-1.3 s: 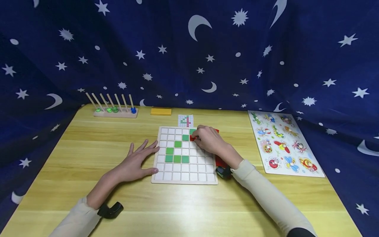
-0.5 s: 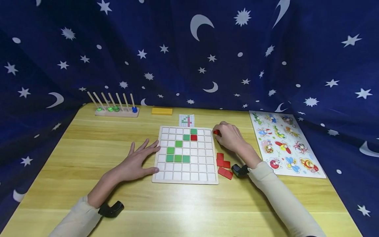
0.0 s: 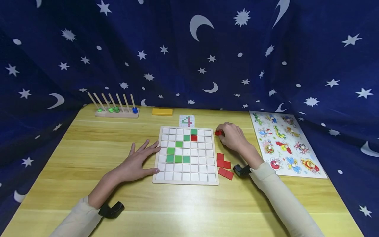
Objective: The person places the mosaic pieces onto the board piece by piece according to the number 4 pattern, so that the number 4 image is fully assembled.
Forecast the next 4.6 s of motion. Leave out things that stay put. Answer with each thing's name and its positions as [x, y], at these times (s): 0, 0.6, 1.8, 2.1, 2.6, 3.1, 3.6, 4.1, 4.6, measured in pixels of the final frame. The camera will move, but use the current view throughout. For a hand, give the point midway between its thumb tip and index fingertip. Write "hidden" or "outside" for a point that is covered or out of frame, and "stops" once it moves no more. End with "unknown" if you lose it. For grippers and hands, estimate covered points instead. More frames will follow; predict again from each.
red square mosaic tile: [219, 133] [216, 138] [194, 145] stops
red square mosaic tile: [220, 157] [220, 157] hidden hidden hidden hidden [224, 152] [224, 151] [210, 149]
right hand: [223, 135] [221, 138] [198, 146] [198, 146] [201, 146] [220, 149] [228, 150] [227, 152] [213, 151]

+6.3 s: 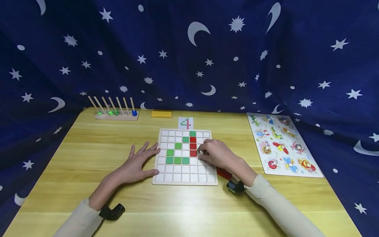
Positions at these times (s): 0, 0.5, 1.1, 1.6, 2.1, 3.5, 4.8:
red square mosaic tile: [219, 164] [219, 164] [219, 158] [213, 153] [200, 158] [194, 160] [194, 160]
right hand: [202, 157] [221, 160] [223, 160] [217, 156] [205, 160] [202, 161] [230, 166]

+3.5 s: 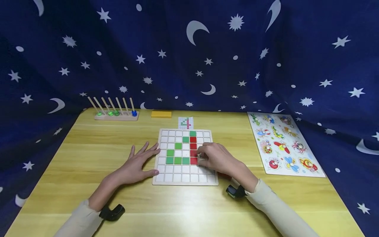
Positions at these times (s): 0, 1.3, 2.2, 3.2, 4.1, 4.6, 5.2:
red square mosaic tile: hidden [227, 162] [199, 167] [194, 168] stops
red square mosaic tile: [221, 172] [221, 172] hidden hidden [222, 170] [222, 167] [206, 170]
right hand: [202, 161] [231, 166] [203, 169] [199, 172] [225, 173] [226, 170] [209, 174]

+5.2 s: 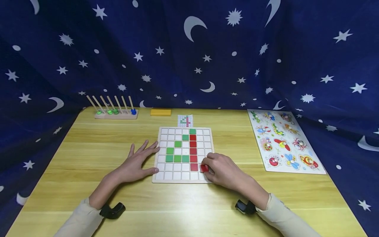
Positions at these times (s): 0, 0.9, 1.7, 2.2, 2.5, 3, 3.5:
red square mosaic tile: [205, 169] [194, 176] stops
red square mosaic tile: [228, 172] [228, 172] [229, 172] [230, 172] [232, 170] [223, 164] [211, 159]
right hand: [209, 172] [198, 181] [218, 175] [230, 174] [236, 175] [228, 168] [215, 162]

